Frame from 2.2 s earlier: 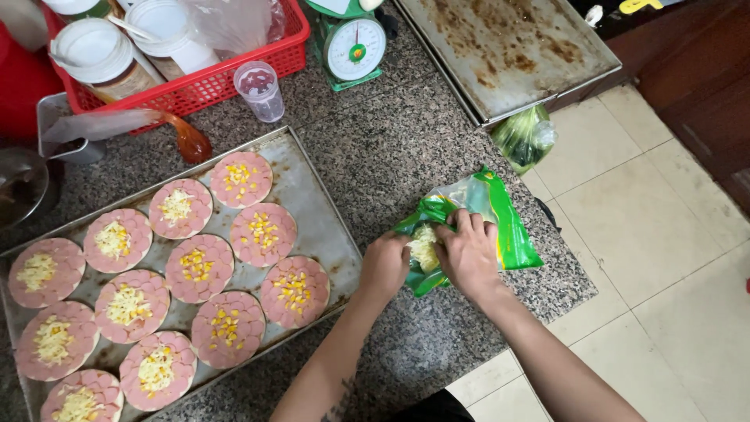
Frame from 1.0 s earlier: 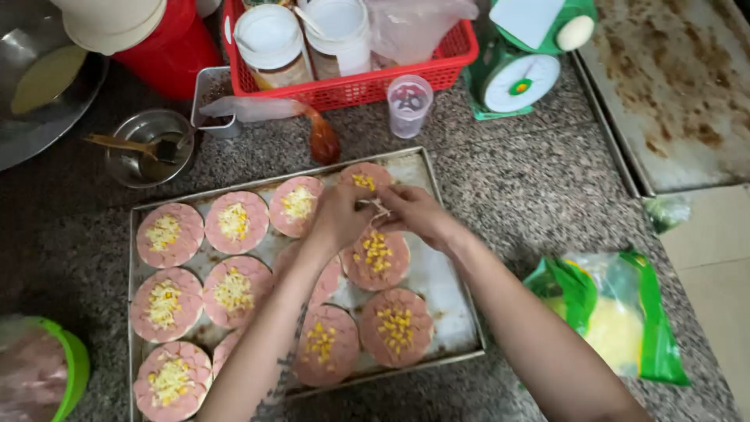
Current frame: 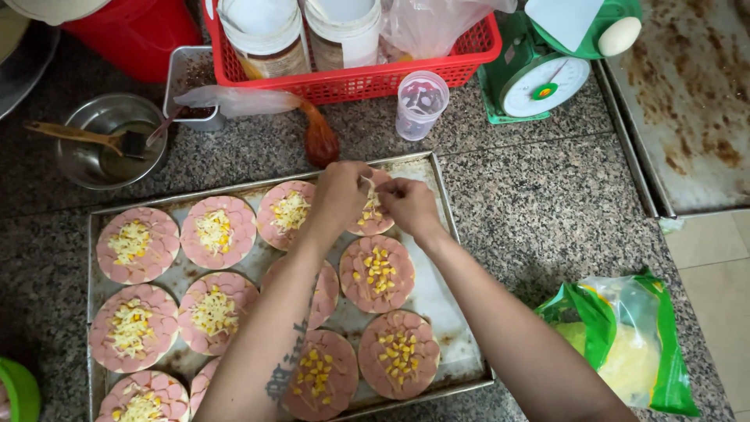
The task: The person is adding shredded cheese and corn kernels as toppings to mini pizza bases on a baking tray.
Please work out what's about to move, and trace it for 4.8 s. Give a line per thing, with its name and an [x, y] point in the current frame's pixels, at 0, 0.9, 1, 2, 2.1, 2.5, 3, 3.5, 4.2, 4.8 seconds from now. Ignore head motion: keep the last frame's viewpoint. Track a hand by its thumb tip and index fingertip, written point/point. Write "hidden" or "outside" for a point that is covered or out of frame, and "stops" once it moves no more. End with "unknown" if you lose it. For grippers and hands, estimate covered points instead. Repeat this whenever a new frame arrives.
left hand: [365, 182]/[375, 177] [373, 198]/[384, 176] [373, 195]/[383, 180] [373, 188]/[379, 166] [377, 186]/[386, 173] [360, 186]/[370, 184] [320, 214]/[327, 205] [278, 300]/[285, 287] [301, 333]/[309, 281] [337, 360]/[339, 315]
right hand: [378, 200]/[378, 191] [374, 195]/[375, 185] [373, 194]/[374, 185] [384, 183]/[382, 173] [380, 183]/[378, 174] [400, 185]/[397, 180] [390, 221]/[384, 215] [303, 275]/[307, 272] [326, 259]/[306, 270] [439, 315]/[448, 286]

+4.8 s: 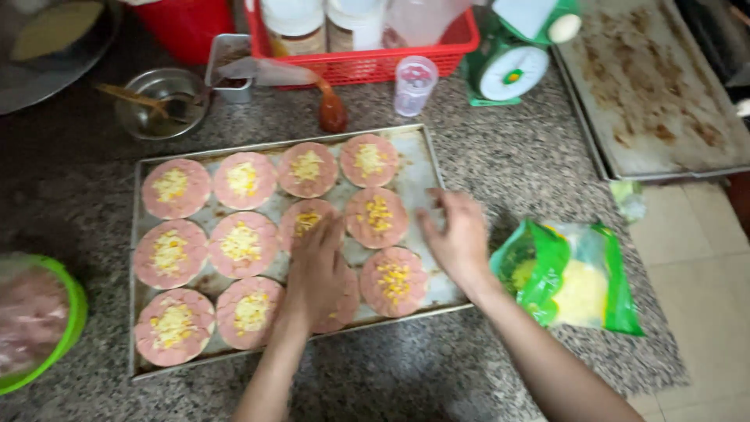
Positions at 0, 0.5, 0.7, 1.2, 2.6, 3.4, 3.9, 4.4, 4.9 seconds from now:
pinch of shredded cheese: hidden hidden hidden [544, 286] [303, 238] [307, 224] [307, 223] [303, 227] [308, 215]
left hand: [340, 256]/[343, 219] [554, 291]/[556, 288] [560, 293]/[553, 288] [540, 290]/[535, 298] [298, 246]/[306, 233] [300, 220]/[303, 210] [301, 221]/[306, 211] [289, 228]/[300, 217] [300, 222]/[305, 210]
right hand: [421, 217]/[428, 195] [597, 298]/[603, 251] [607, 298]/[602, 267] [559, 292]/[555, 276] [310, 232]/[314, 226] [311, 222]/[317, 217] [310, 222]/[313, 215] [308, 226]/[307, 216] [305, 217]/[308, 211]

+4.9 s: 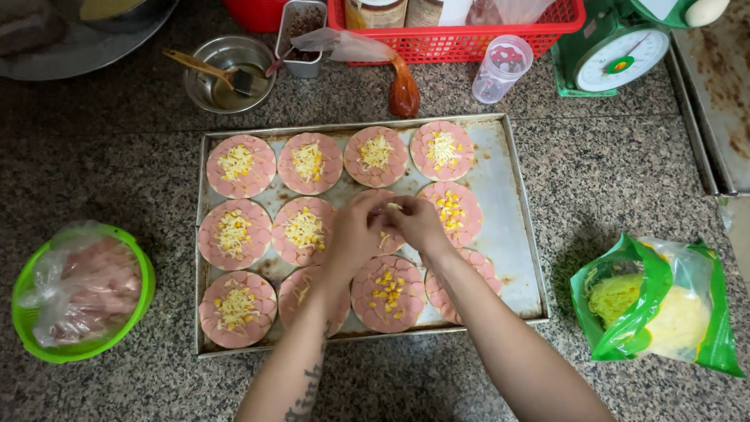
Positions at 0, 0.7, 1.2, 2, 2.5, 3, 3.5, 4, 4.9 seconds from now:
pinch of shredded cheese: [389, 210] [383, 213] [379, 220] [378, 217] [378, 216] [374, 217] [377, 220] [384, 221] [377, 238]
left hand: [385, 219]/[391, 205] [383, 217]/[396, 201] [371, 209]/[379, 204] [382, 223]/[388, 210] [368, 227]/[375, 222] [360, 214]/[371, 210] [364, 216]/[376, 209] [370, 221]/[382, 208] [355, 229]/[376, 210]
right hand: [382, 210]/[382, 203] [381, 211]/[382, 205] [384, 217]/[385, 214] [378, 211]/[381, 209] [391, 217]/[390, 212] [386, 218]/[385, 209] [417, 215]/[406, 205] [467, 206]/[452, 206] [422, 184]/[395, 201]

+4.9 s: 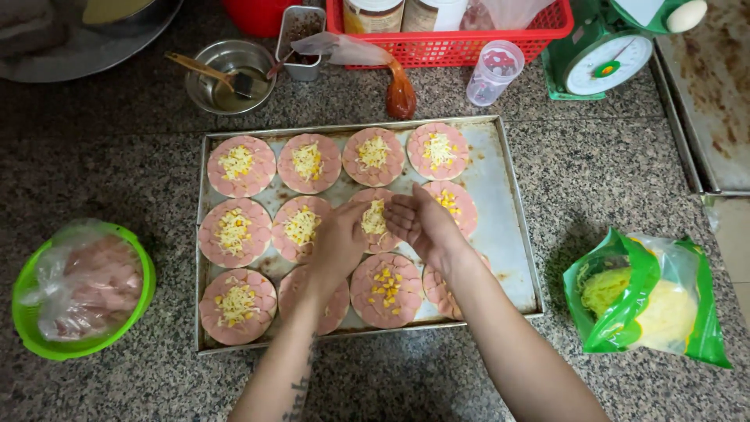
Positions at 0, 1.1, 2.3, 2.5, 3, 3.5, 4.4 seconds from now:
green plastic bag of shredded cheese: [645, 295] [645, 295] [649, 305] [642, 312] [638, 319] [632, 321] [629, 303]
pinch of shredded cheese: hidden hidden hidden hidden hidden [629, 333] [450, 240]
left hand: [353, 226]/[373, 208] [447, 252]/[477, 211] [457, 216]/[462, 209] [542, 266]/[545, 268] [613, 331]/[607, 318] [631, 340]/[624, 328] [464, 245]/[466, 232]
right hand: [418, 181]/[392, 199] [510, 199]/[476, 200] [680, 328]/[668, 317] [680, 347]/[671, 345] [662, 338]/[654, 338] [624, 327]/[619, 317] [462, 237]/[457, 233]

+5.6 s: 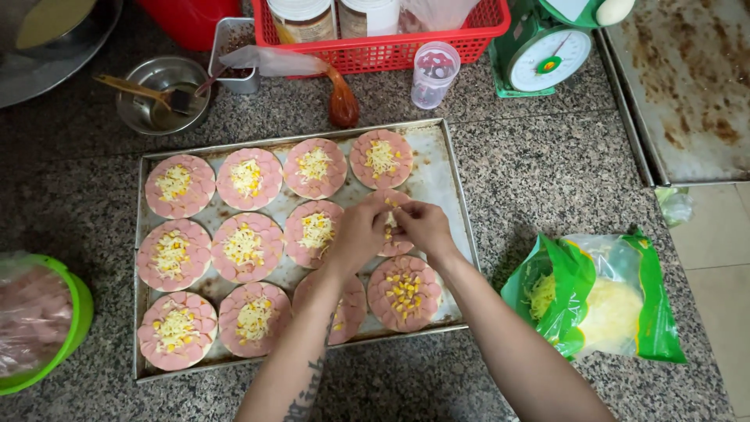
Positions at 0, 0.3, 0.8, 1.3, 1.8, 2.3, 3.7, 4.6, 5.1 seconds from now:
right hand: [388, 216]/[393, 212] [392, 216]/[393, 210] [393, 217]/[396, 211] [396, 214]/[395, 213] [392, 219]/[395, 214] [397, 217]/[397, 213] [403, 215]/[400, 211] [390, 215]/[391, 213] [406, 210]/[405, 206]

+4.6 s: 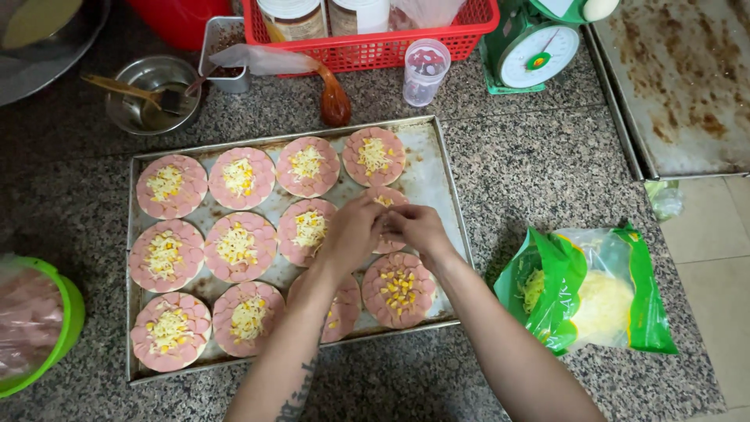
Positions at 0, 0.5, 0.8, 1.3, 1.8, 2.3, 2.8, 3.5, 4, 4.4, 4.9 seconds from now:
pinch of shredded cheese: [383, 204] [383, 212] [381, 211] [383, 211] [378, 219] stops
left hand: [385, 219]/[388, 216] [370, 219]/[375, 211] [371, 223]/[377, 219] [383, 212]/[385, 210] [371, 210]/[374, 209] [392, 266]/[396, 260] [399, 314]/[414, 300] [403, 343]/[411, 299] [418, 347]/[440, 305] [492, 354]/[504, 321] [540, 333]/[538, 336]
right hand: [385, 213]/[386, 211] [401, 208]/[400, 203] [401, 207]/[399, 201] [390, 204]/[391, 204] [421, 215]/[412, 208] [431, 281]/[418, 264] [430, 307]/[418, 287] [449, 291]/[421, 290] [465, 287]/[435, 283] [559, 344]/[575, 338] [618, 357]/[619, 355]

